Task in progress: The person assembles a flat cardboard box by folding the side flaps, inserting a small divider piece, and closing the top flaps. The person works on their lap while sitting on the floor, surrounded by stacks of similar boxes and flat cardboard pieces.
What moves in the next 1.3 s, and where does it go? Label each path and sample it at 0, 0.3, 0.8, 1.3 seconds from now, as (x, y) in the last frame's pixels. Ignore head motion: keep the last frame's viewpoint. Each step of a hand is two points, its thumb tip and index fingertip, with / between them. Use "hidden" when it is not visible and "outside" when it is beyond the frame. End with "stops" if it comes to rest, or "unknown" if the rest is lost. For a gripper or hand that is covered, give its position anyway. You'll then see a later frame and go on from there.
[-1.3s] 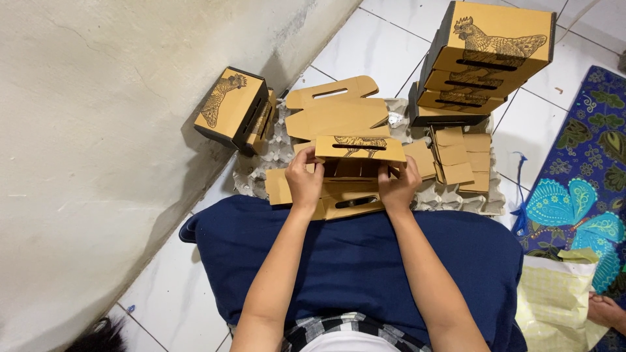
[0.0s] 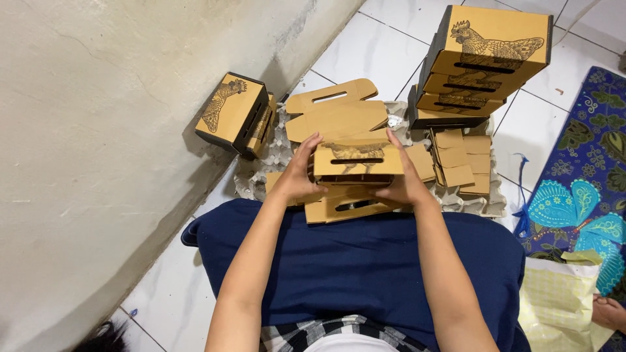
left hand: (327, 194)/(322, 137) (331, 190)/(319, 139) (337, 201)/(319, 144) (344, 191)/(326, 156)
right hand: (374, 196)/(389, 128) (376, 192)/(395, 137) (378, 177)/(386, 145) (372, 185)/(387, 147)

